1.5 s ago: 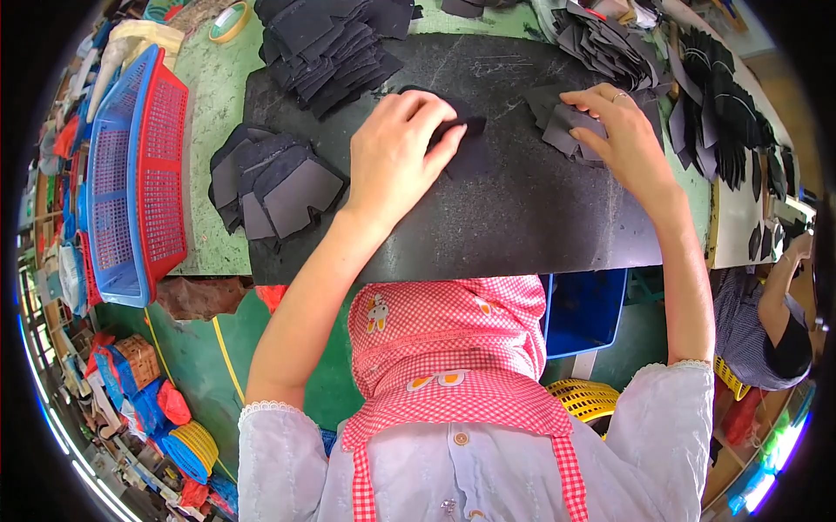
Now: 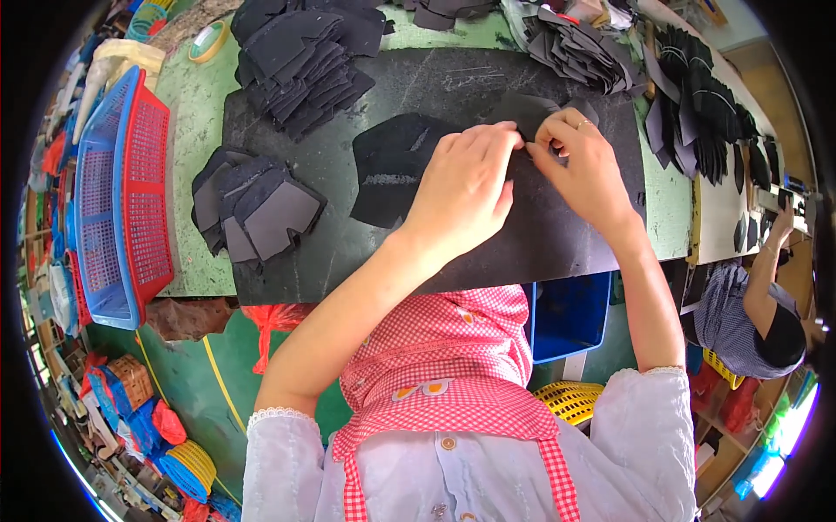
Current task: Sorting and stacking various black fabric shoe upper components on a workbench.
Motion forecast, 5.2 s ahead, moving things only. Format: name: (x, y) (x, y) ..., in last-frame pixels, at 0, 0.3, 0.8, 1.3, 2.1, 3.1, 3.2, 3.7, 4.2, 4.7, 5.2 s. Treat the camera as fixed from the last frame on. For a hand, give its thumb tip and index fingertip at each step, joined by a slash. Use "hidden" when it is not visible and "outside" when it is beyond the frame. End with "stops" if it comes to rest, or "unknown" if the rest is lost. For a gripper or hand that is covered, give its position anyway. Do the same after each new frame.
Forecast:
black notched fabric piece: (389, 191) (389, 191) hidden hidden (398, 185) (247, 183) (247, 183) (247, 183) (247, 183) hidden hidden
grey notched fabric piece: (533, 130) (642, 96) (465, 174) (394, 185) (398, 207) (263, 208) (263, 208) (263, 208) (263, 208) hidden hidden
black notched fabric piece: (405, 141) (405, 141) (405, 141) (405, 141) (405, 141) (361, 99) (408, 204) (408, 204) (408, 204) (284, 175) (283, 164)
grey notched fabric piece: hidden (529, 122) (529, 122) (529, 122) (529, 122) (485, 161) (503, 144) (434, 233) (434, 227) (306, 199) (301, 189)
left hand: (503, 180)/(517, 145) (516, 187)/(521, 142) (436, 172)/(444, 171) (378, 185)/(370, 197) (381, 199)/(379, 173) (368, 154)/(370, 127) (401, 235)/(409, 193) (411, 223)/(398, 241) (407, 245)/(389, 253) (306, 203)/(299, 137) (481, 214)/(497, 170)
right hand: (531, 149)/(548, 140) (662, 113)/(650, 109) (513, 165)/(517, 173) (433, 189)/(448, 200) (438, 192)/(434, 164) (482, 166)/(441, 146) (497, 150)/(457, 135) (451, 227)/(457, 227) (452, 221)/(467, 224) (538, 134)/(526, 105) (551, 134)/(561, 120)

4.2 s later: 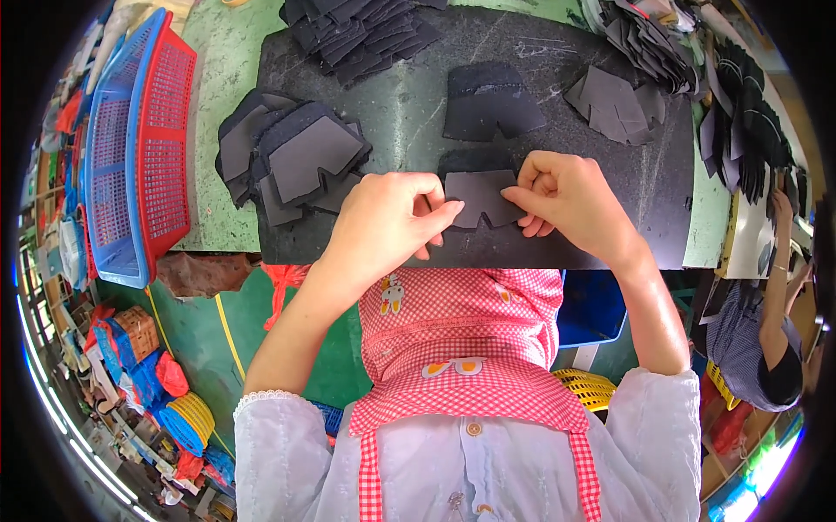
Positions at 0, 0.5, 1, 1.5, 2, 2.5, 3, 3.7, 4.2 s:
black notched fabric piece: (475, 159) (327, 123) (326, 113) (326, 113) (326, 113) (326, 113) hidden hidden hidden
grey notched fabric piece: (481, 197) (348, 154) (343, 142) (343, 142) (343, 142) (343, 142) hidden hidden hidden
black notched fabric piece: (490, 102) (490, 102) (490, 102) (490, 102) (490, 102) (506, 146) (315, 121) stops
grey notched fabric piece: (613, 104) (613, 104) (613, 111) (655, 131) (502, 169) (506, 174) (330, 154) stops
small stack of black fabric pieces: hidden hidden hidden hidden hidden hidden outside (518, 87) (527, 95)
black notched fabric piece: hidden hidden hidden hidden hidden hidden hidden (518, 91) (500, 69)
grey notched fabric piece: hidden hidden hidden hidden (604, 112) (604, 112) (604, 112) (606, 105) (582, 185)
left hand: (455, 213)/(434, 220) (352, 157)/(354, 82) (540, 190)/(564, 148) (591, 155)/(575, 122) (476, 173)/(457, 192) (469, 176)/(493, 115) (382, 25)/outside (506, 127)/(515, 99) (488, 64)/(478, 56)
right hand: (506, 193)/(520, 199) (603, 118)/(595, 87) (612, 121)/(625, 109) (637, 138)/(631, 135) (528, 166)/(537, 180) (519, 165)/(534, 134) (610, 123)/(617, 90) (615, 138)/(624, 121) (591, 174)/(604, 161)

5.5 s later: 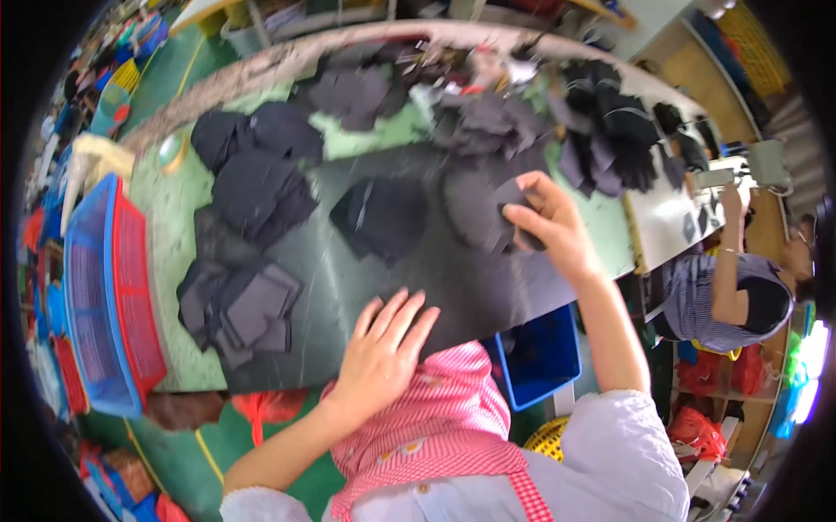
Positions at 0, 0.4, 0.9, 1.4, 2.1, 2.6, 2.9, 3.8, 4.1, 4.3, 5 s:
black notched fabric piece: hidden (369, 299) (388, 337) (370, 344) (358, 299) (365, 295) (328, 302) (250, 284) stops
grey notched fabric piece: (517, 213) (408, 310) (351, 304) (357, 299) (367, 329) (370, 325) (347, 318) (257, 319) stops
black notched fabric piece: (389, 217) (389, 217) (389, 217) (389, 217) (389, 217) (389, 217) (389, 217) (362, 191) (368, 200) (366, 218) (307, 193)
grey notched fabric piece: hidden (470, 207) (470, 207) (470, 207) (470, 207) (470, 207) (470, 207) (461, 195) (465, 194) (460, 196) (387, 223)
left hand: (415, 340)/(434, 305) (386, 322)/(369, 320) (318, 315)/(319, 330) (330, 299)/(331, 315) (359, 334)/(348, 344) (354, 332)/(345, 318) (324, 333)/(316, 280) (344, 183)/(341, 161) (348, 193)/(344, 167) (373, 226)/(370, 196) (297, 226)/(291, 216)
right hand: (507, 205)/(511, 198) (406, 320)/(411, 303) (414, 319)/(411, 309) (406, 328)/(406, 323) (401, 319)/(415, 324) (404, 303)/(414, 288) (416, 280)/(416, 257) (482, 206)/(476, 176) (485, 211)/(482, 186) (487, 215)/(483, 191) (408, 246)/(418, 229)

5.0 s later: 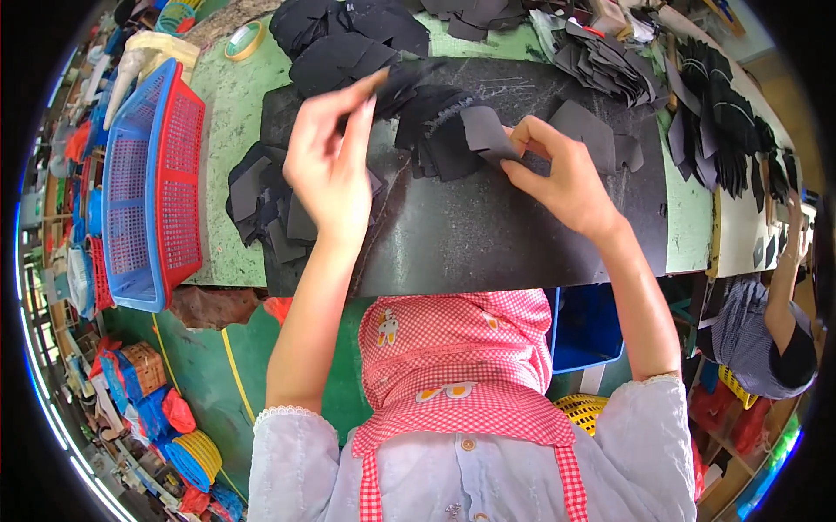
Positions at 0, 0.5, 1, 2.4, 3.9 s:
black notched fabric piece: (402, 81) (442, 275) (442, 275) (459, 236) (319, 195)
grey notched fabric piece: (489, 134) (469, 210) (482, 225) (471, 266) (357, 198)
black notched fabric piece: hidden (462, 146) (462, 146) (462, 146) (458, 119)
left hand: (384, 117)/(379, 104) (454, 247)/(439, 222) (451, 239)/(453, 226) (445, 253)/(453, 192) (435, 119)/(426, 114)
right hand: (503, 167)/(518, 151) (506, 214)/(494, 186) (521, 230)/(517, 215) (497, 238)/(498, 210) (584, 148)/(594, 136)

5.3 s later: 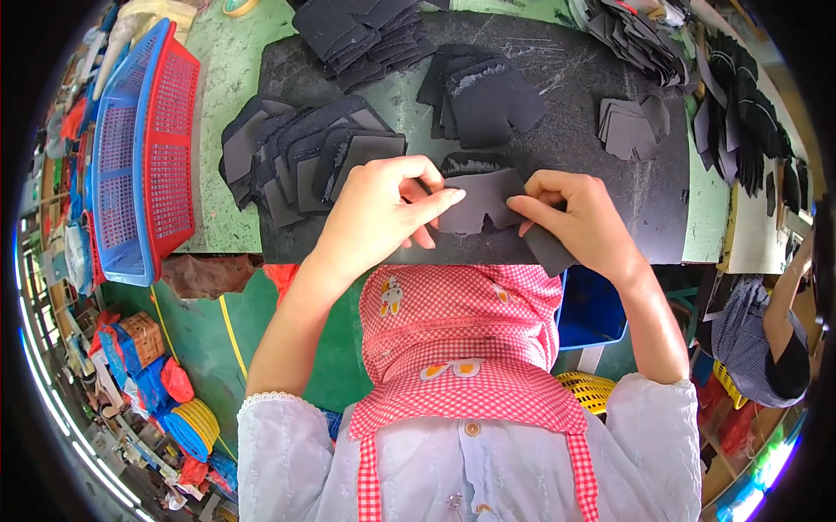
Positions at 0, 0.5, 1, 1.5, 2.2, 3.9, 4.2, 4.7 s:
black notched fabric piece: (477, 164) (482, 168) (333, 111) (311, 108) stops
grey notched fabric piece: (479, 201) (479, 204) (363, 142) (313, 138) stops
black notched fabric piece: (495, 103) (495, 103) (495, 103) (508, 110) (356, 119) stops
grey notched fabric piece: (549, 248) (534, 259) (589, 212) (565, 200) (506, 168) (374, 148) stops
black notched fabric piece: hidden hidden hidden hidden (499, 101) (522, 91) (476, 49) (481, 197)
left hand: (459, 196)/(438, 203) (452, 197)/(436, 185) (323, 151)/(336, 116) (500, 89)/(494, 81) (467, 169)/(454, 177) (515, 100)/(508, 78) (466, 31)/(454, 39) (480, 233)/(478, 213)
right hand: (515, 204)/(525, 210) (501, 221)/(526, 217) (565, 172)/(572, 162) (541, 152)/(529, 121) (529, 150)/(529, 156) (620, 136)/(626, 118) (615, 133)/(612, 112) (621, 133)/(633, 117)

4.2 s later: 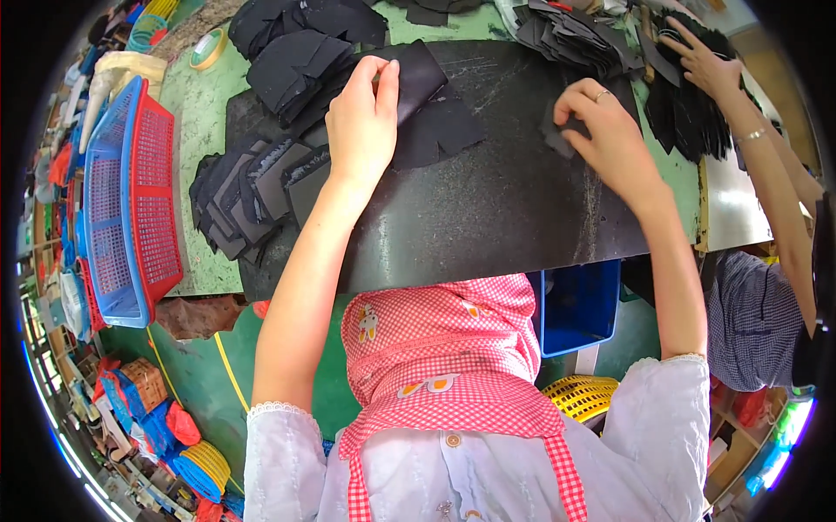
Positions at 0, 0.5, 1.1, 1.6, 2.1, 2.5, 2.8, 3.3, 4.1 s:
black notched fabric piece: (414, 81) (433, 221) (441, 191) (441, 191) (441, 191) (341, 169) (303, 149) stops
grey notched fabric piece: (559, 130) (579, 119) (645, 101) (430, 217) (436, 230) (361, 194) (314, 176) stops
black notched fabric piece: hidden (436, 128) (436, 128) (436, 128) (436, 128) (436, 128) (436, 128) (448, 88) (443, 212)
grey notched fabric piece: hidden hidden hidden (530, 140) (530, 140) (530, 140) (530, 140) (545, 138) (517, 124)
left hand: (400, 66)/(392, 74) (435, 255)/(430, 236) (549, 217)/(542, 164) (416, 214)/(403, 229) (413, 235)/(396, 239) (330, 218)/(325, 150) (441, 158)/(444, 106) (443, 93)/(431, 87) (438, 242)/(442, 227)
right hand: (561, 137)/(554, 116) (566, 136)/(575, 118) (662, 113)/(647, 109) (468, 223)/(482, 232) (473, 233)/(485, 230) (520, 185)/(515, 153) (549, 142)/(545, 119) (553, 145)/(557, 127) (507, 131)/(508, 119)

